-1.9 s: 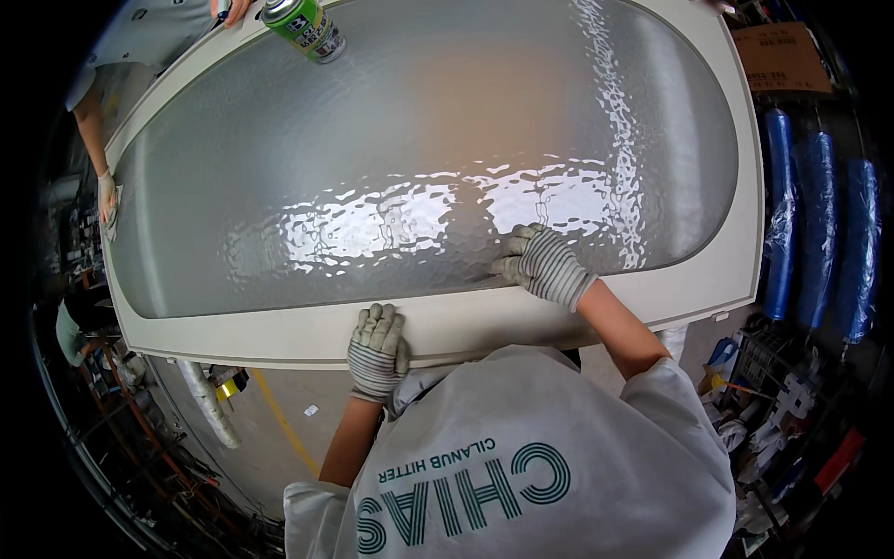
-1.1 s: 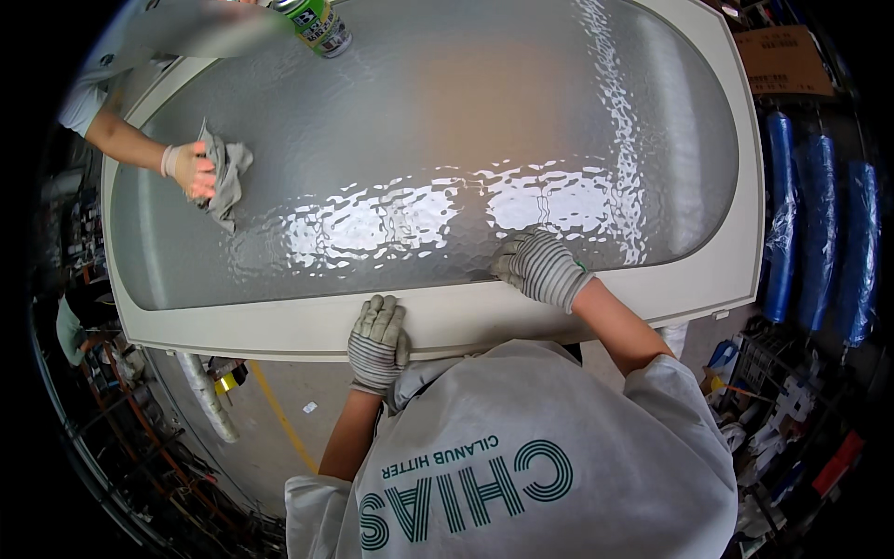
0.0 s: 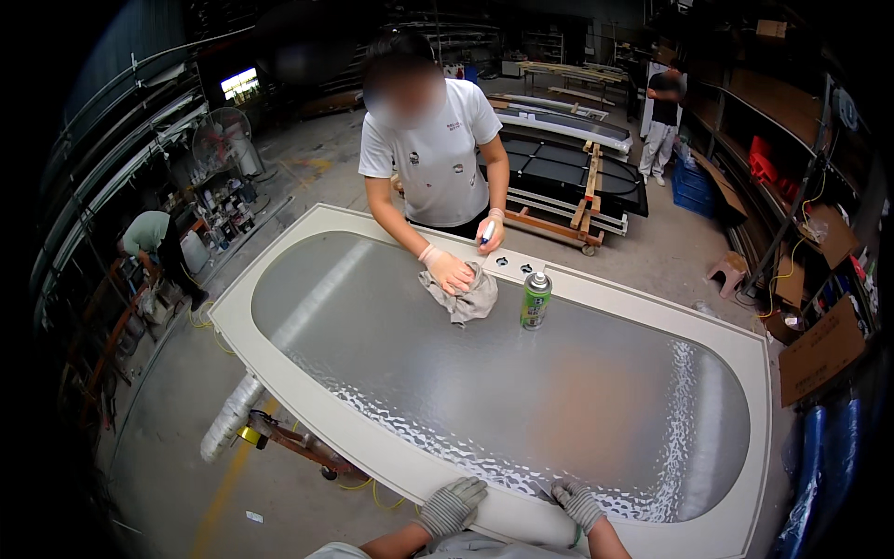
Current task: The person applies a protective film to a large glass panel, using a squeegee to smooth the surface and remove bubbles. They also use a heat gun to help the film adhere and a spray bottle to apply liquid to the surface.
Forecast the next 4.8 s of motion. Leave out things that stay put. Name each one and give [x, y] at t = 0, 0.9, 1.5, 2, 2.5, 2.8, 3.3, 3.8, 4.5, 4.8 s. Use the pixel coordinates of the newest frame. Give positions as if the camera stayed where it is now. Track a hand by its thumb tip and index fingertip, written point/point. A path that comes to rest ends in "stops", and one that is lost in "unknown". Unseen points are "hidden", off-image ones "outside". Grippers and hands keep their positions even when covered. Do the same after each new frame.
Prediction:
metal scraper blade with green strap: [555, 498] [648, 497] [615, 497] [551, 551] outside outside outside outside outside outside
left hand: [477, 508]/[483, 488] [546, 519]/[556, 499] [516, 507]/[523, 489] [484, 493]/[483, 468] [480, 504]/[481, 473] [482, 503]/[483, 471] [490, 496]/[486, 462] [476, 467]/[473, 439] [519, 491]/[519, 473] [546, 533]/[553, 514]
right hand: [555, 488]/[552, 488] [647, 500]/[650, 503] [612, 503]/[613, 509] [546, 553]/[546, 554] outside outside outside outside outside outside

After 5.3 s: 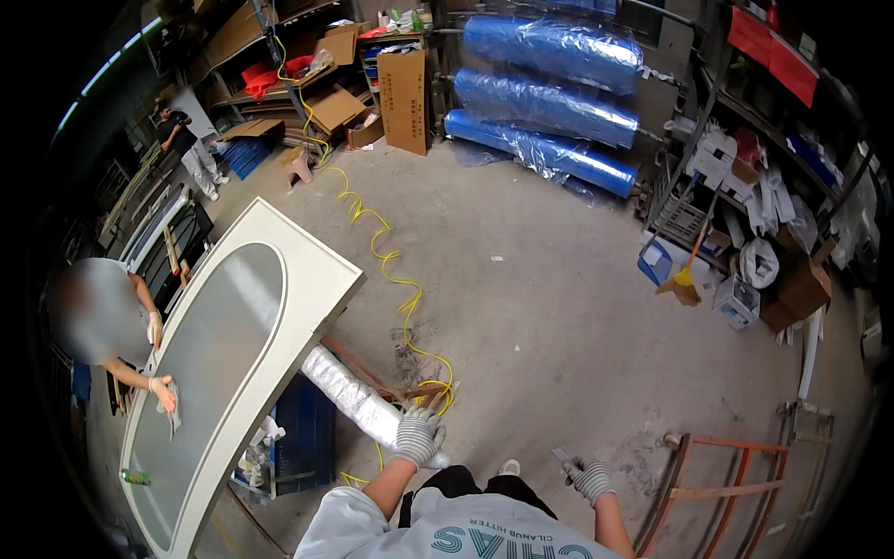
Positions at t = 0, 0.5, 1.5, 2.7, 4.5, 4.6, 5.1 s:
metal scraper blade with green strap: [564, 461] [552, 349] [457, 183] [325, 130] [330, 131] [340, 130] [362, 127]
black air blow gun with red tip and blue hose: hidden hidden hidden hidden hidden [240, 90] [344, 131]
left hand: [443, 430]/[437, 420] [449, 438]/[440, 443] [441, 200]/[437, 208] [323, 138]/[332, 136] [321, 133]/[317, 138] [329, 132]/[325, 139] [349, 125]/[349, 132]
right hand: [566, 465]/[569, 471] [553, 353]/[559, 357] [461, 182]/[464, 187] [342, 107]/[343, 113] [241, 80]/[242, 76] [244, 94]/[242, 93] [330, 127]/[323, 134]

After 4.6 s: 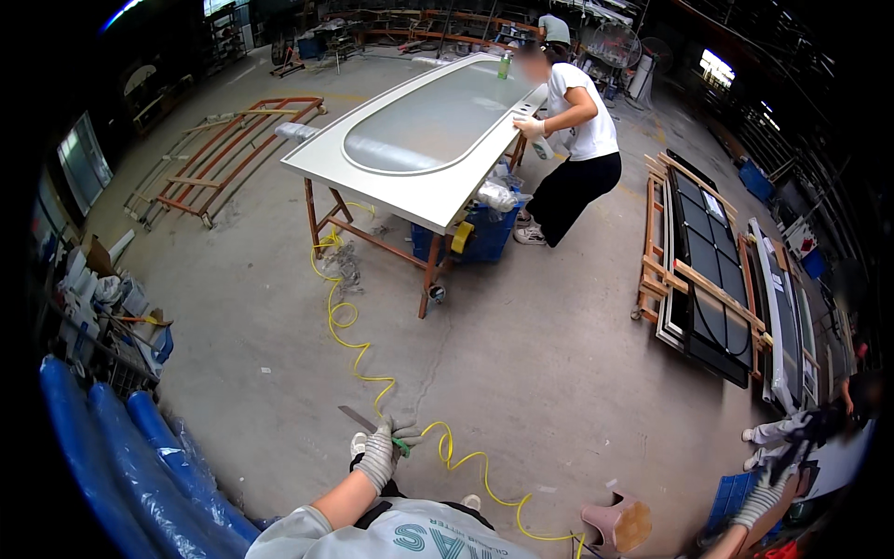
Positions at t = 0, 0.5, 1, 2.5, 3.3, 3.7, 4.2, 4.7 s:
metal scraper blade with green strap: [363, 421] [268, 333] [301, 239] [334, 181] [341, 159] [309, 163] stops
black air blow gun with red tip and blue hose: [785, 458] [326, 377] [375, 261] [415, 184] [456, 151] [381, 132] [341, 140] [447, 156]
left hand: [384, 412]/[410, 422] [282, 329]/[300, 345] [307, 230]/[326, 247] [330, 181]/[330, 185] [335, 172]/[344, 163] [315, 170]/[319, 164] stops
right hand: [764, 464]/[775, 463] [360, 391]/[364, 364] [374, 285]/[383, 277] [394, 193]/[394, 202] [439, 161]/[441, 170] [372, 141]/[377, 149] [349, 144]/[357, 149] [434, 167]/[437, 175]

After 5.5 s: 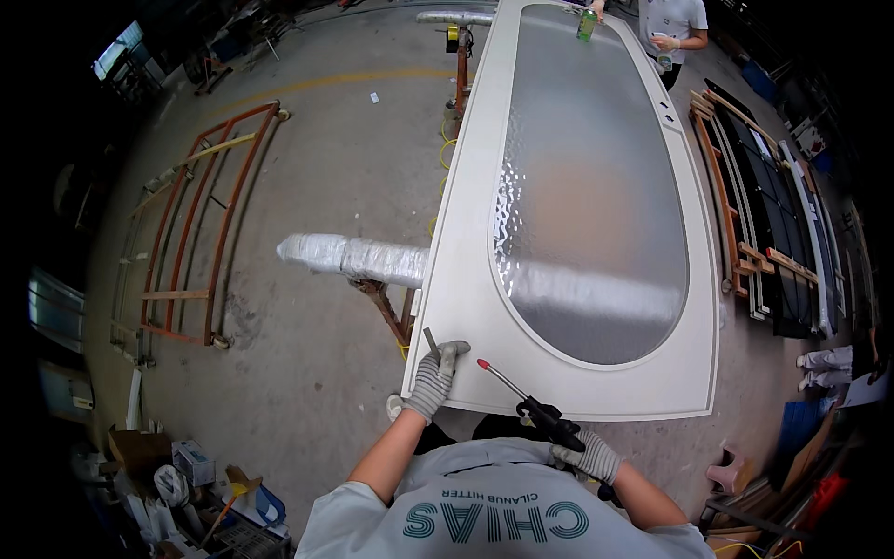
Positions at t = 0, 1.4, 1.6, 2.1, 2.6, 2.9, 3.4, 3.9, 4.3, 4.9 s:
metal scraper blade with green strap: [433, 348] [218, 211] [230, 176] [318, 120] [394, 106] [464, 85] [499, 76] [512, 40] stops
black air blow gun with red tip and blue hose: [548, 422] [357, 257] [380, 247] [312, 261] [395, 203] [453, 136] [488, 87] [516, 47] [523, 27] [530, 39]
left hand: [448, 344]/[461, 347] [232, 211]/[249, 221] [245, 176]/[257, 188] [323, 126]/[330, 144] [391, 111]/[404, 114] [454, 101]/[467, 97] [492, 76]/[498, 66] [506, 41]/[505, 34] stops
right hand: [552, 452]/[558, 459] [338, 274]/[350, 281] [353, 262]/[378, 274] [288, 275]/[305, 285] [364, 214]/[367, 232] [433, 149]/[442, 160] [484, 93]/[497, 101] [514, 49]/[529, 51] [522, 29]/[533, 35] [534, 37]/[544, 49]

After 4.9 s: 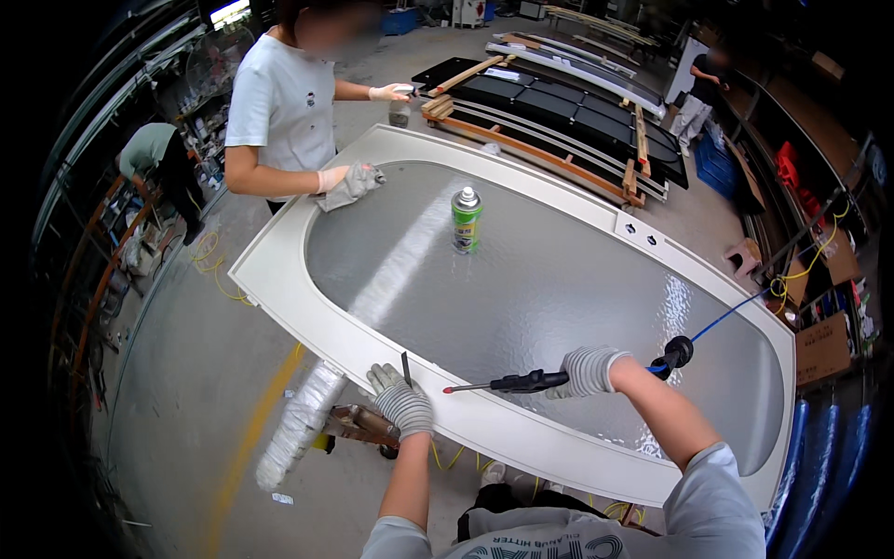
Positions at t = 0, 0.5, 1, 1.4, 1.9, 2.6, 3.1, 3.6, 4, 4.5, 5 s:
metal scraper blade with green strap: [407, 372] [398, 374] [400, 378] [398, 378] [392, 366] [608, 464] [638, 474] [636, 483] [554, 432] [491, 397] [489, 395]
black air blow gun with red tip and blue hose: [527, 382] [644, 249] [503, 179] [636, 223] [700, 363] [805, 468] [765, 504] [734, 507] [676, 466] [591, 445] [610, 483]
left hand: [413, 380]/[386, 365] [402, 384]/[377, 369] [406, 389]/[382, 370] [401, 385]/[382, 369] [393, 375]/[376, 358] [602, 469]/[623, 446] [631, 477]/[655, 455] [628, 484]/[650, 466] [554, 439]/[560, 417] [486, 405]/[476, 381] [486, 406]/[474, 380]
right hand: [558, 384]/[584, 377] [658, 266]/[668, 270] [530, 194]/[539, 197] [656, 241]/[661, 239] [713, 390]/[727, 391] [801, 495]/[803, 492] [766, 523]/[771, 529] [741, 525]/[748, 525] [696, 482]/[707, 473] [618, 457]/[623, 440] [637, 492]/[645, 477]

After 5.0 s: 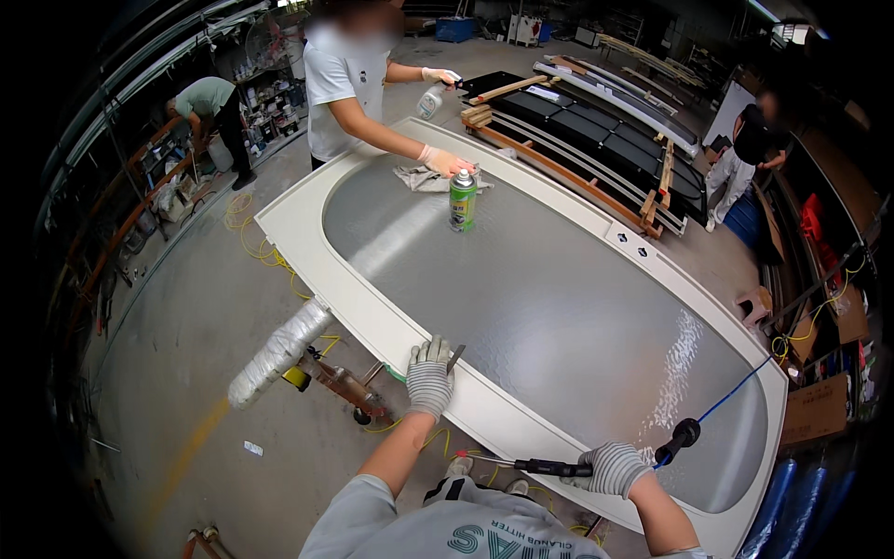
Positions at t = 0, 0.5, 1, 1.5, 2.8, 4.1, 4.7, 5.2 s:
metal scraper blade with green strap: [454, 359] [462, 365] [565, 455] [553, 452] [648, 541] [710, 539] [711, 543] [728, 504]
black air blow gun with red tip and blue hose: [550, 468] [656, 506] [656, 548] outside outside outside outside [785, 479]
left hand: [449, 370]/[443, 342] [457, 376]/[454, 348] [550, 452]/[566, 429] [545, 455]/[569, 433] [637, 539]/[671, 528] [705, 546]/[705, 542] [713, 544]/[709, 543] [730, 501]/[728, 499]
right hand: [576, 484]/[589, 472] [656, 526]/[669, 526] outside outside outside outside outside/[764, 558] [781, 485]/[777, 492]

